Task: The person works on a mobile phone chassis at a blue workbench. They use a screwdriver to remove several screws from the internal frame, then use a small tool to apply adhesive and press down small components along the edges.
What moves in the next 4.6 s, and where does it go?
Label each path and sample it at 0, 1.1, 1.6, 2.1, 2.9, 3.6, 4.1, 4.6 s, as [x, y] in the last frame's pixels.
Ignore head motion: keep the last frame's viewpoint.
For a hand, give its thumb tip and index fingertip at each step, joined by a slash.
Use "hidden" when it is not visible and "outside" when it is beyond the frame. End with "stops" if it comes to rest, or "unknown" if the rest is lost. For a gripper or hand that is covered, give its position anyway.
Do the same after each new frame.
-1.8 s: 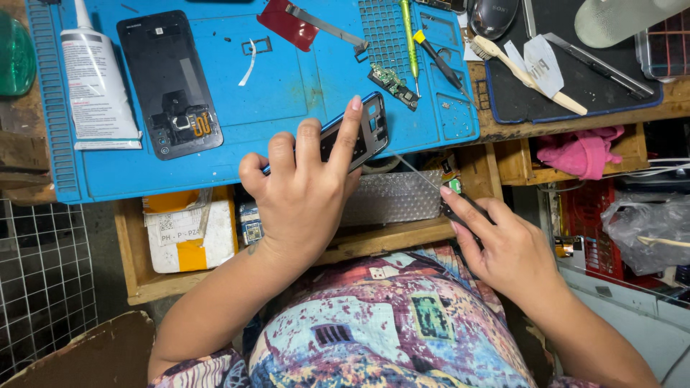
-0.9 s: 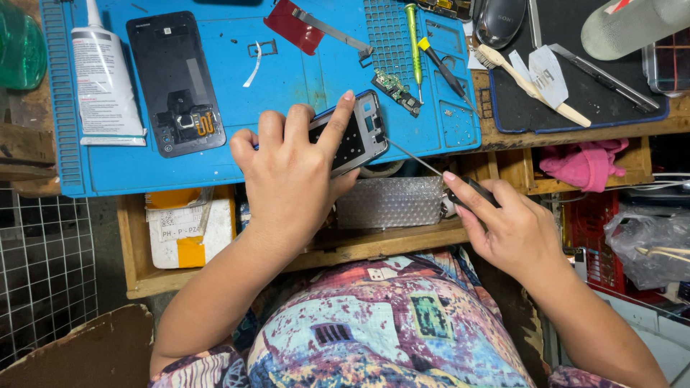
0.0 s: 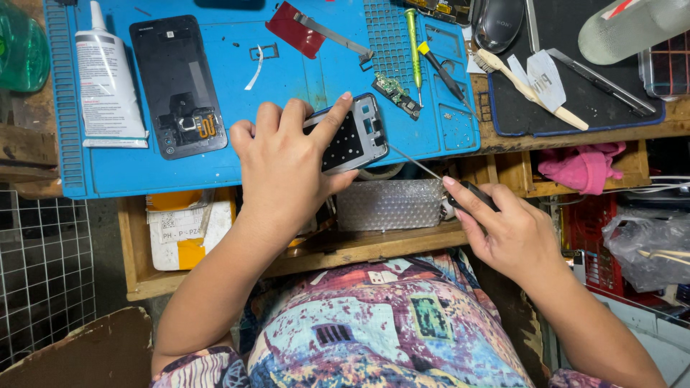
blue-edged phone chassis: [321, 142] [321, 144] [320, 145] [314, 158] [353, 232] [309, 219] [278, 205] [286, 194]
black rotary tool with thin metal rod: [460, 190] [455, 166] [455, 156] [444, 184] [418, 188] [389, 196] [396, 217] [406, 210]
left hand: [350, 177]/[349, 97] [349, 180]/[348, 98] [348, 179]/[351, 99] [334, 201]/[336, 111] [346, 252]/[405, 163] [273, 245]/[318, 150] [226, 191]/[287, 125] [237, 136]/[313, 125]
right hand: [459, 212]/[447, 180] [450, 188]/[437, 154] [451, 178]/[439, 144] [444, 204]/[442, 158] [388, 214]/[401, 178] [358, 233]/[372, 197] [383, 243]/[390, 178] [408, 230]/[390, 203]

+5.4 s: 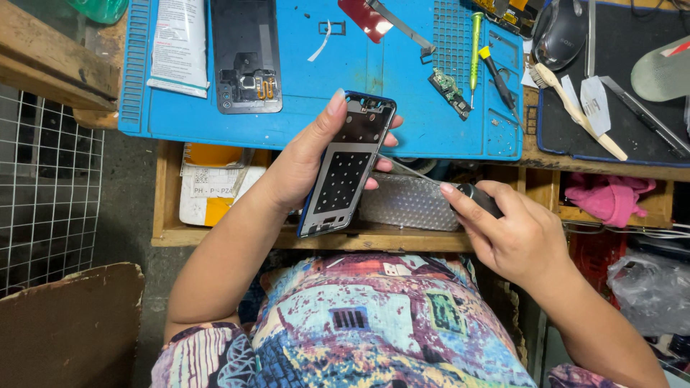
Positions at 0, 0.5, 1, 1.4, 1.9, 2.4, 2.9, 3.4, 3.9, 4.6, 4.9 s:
black rotary tool with thin metal rod: [465, 195] [468, 199] [481, 186] [490, 177] [487, 184] [486, 190] [479, 195] [472, 203] [474, 198] [465, 212] [465, 207]
left hand: [333, 96]/[392, 117] [326, 95]/[390, 115] [330, 98]/[396, 123] [331, 98]/[396, 123] [336, 104]/[396, 120] [346, 107]/[398, 119] [340, 102]/[395, 114] [324, 92]/[394, 115] [318, 88]/[395, 113] [299, 79]/[386, 98] [300, 80]/[386, 98]
right hand: [461, 216]/[442, 188] [468, 224]/[443, 196] [472, 207]/[456, 178] [479, 199]/[463, 170] [481, 206]/[458, 175] [490, 217]/[459, 182] [492, 230]/[451, 188] [483, 235]/[443, 198] [484, 227]/[451, 194] [473, 238]/[437, 208] [477, 235]/[438, 204]

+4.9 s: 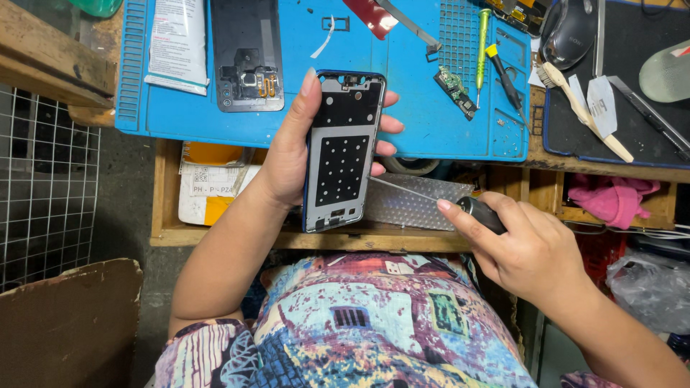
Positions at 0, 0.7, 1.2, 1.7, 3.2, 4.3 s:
blue-edged phone chassis: [344, 153] [340, 150] [337, 143] [330, 137] [334, 148] [303, 130]
black rotary tool with thin metal rod: [467, 207] [466, 206] [464, 206] [460, 220] [461, 208] [457, 221]
left hand: [302, 76]/[389, 95] [296, 76]/[382, 90] [287, 75]/[371, 77] [273, 68]/[361, 71] [279, 74]/[377, 93] [222, 98]/[330, 65]
right hand: [478, 235]/[440, 204] [476, 235]/[438, 201] [474, 236]/[437, 200] [468, 245]/[433, 213] [468, 234]/[438, 207] [451, 244]/[437, 216]

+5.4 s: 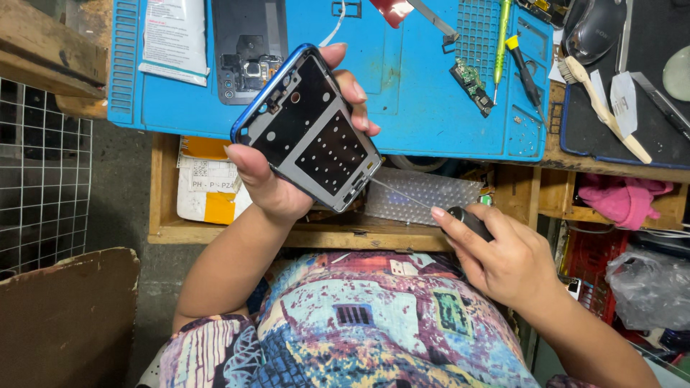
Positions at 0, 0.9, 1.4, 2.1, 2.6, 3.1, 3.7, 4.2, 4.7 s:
blue-edged phone chassis: [310, 131] [309, 132] [308, 136] [298, 125] [299, 129] [300, 132] [297, 131] [294, 130] [292, 121]
black rotary tool with thin metal rod: [458, 218] [466, 203] [465, 201] [467, 198] [453, 211] [447, 215] [451, 210] [465, 196] [465, 198]
left hand: [230, 164]/[335, 60] [224, 179]/[326, 60] [231, 192]/[327, 58] [199, 134]/[310, 49] [214, 168]/[314, 56] [221, 185]/[312, 54] [213, 185]/[306, 53] [202, 169]/[304, 57] [186, 97]/[304, 51]
right hand: [452, 239]/[433, 212] [458, 225]/[442, 197] [459, 223]/[441, 195] [461, 218]/[443, 193] [452, 234]/[430, 205] [447, 241]/[422, 212] [449, 234]/[426, 206] [459, 218]/[439, 191] [466, 223]/[439, 195]

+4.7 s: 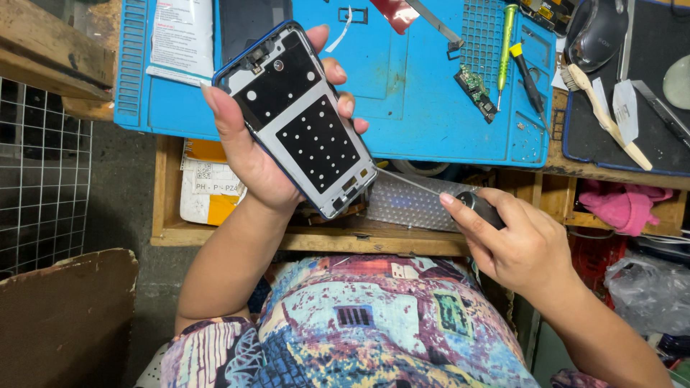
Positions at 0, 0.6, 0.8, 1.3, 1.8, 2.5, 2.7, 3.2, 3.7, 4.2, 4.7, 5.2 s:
blue-edged phone chassis: [300, 123] [304, 127] [297, 122] [289, 124] [294, 139] [288, 140] [277, 140] [273, 134] [266, 135] [291, 143] [306, 150] [305, 152]
black rotary tool with thin metal rod: [468, 202] [464, 200] [467, 207] [443, 224] [445, 220] [436, 226] [431, 227] [427, 227] [428, 239] [401, 217] [379, 213] [377, 212]
left hand: [197, 97]/[313, 54] [207, 90]/[322, 58] [194, 101]/[309, 51] [190, 148]/[298, 49] [213, 206]/[308, 58] [193, 217]/[282, 75] [178, 211]/[267, 82] [159, 179]/[256, 70] [139, 159]/[241, 54] [177, 173]/[298, 57] [196, 180]/[325, 71] [194, 182]/[318, 75]
right hand: [468, 227]/[442, 198] [462, 222]/[440, 196] [462, 228]/[441, 202] [443, 249]/[417, 223] [445, 245]/[419, 219] [437, 250]/[412, 224] [432, 250]/[407, 225] [427, 251]/[404, 227] [435, 262]/[418, 233] [402, 240]/[386, 211] [382, 238]/[358, 210] [375, 238]/[350, 210]

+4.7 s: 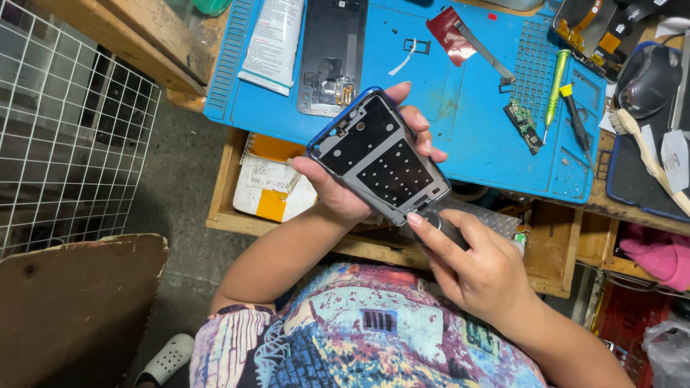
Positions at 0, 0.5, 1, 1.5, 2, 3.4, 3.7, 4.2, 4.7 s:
blue-edged phone chassis: [378, 157] [377, 158] [385, 165] [387, 154] [389, 153] stops
black rotary tool with thin metal rod: [429, 224] [428, 223] [429, 222] [469, 230] [472, 220] [461, 206] stops
left hand: [285, 170]/[403, 94] [283, 171]/[397, 97] [290, 162]/[410, 99] [300, 134]/[404, 87] [312, 141]/[403, 87] [322, 146]/[405, 91] stops
right hand: [427, 249]/[413, 218] [421, 248]/[406, 216] [419, 247]/[410, 212] [468, 247]/[473, 208] [467, 238]/[468, 203] [454, 222]/[458, 184] [454, 221]/[458, 185] [453, 219]/[458, 183] [450, 218]/[455, 180]

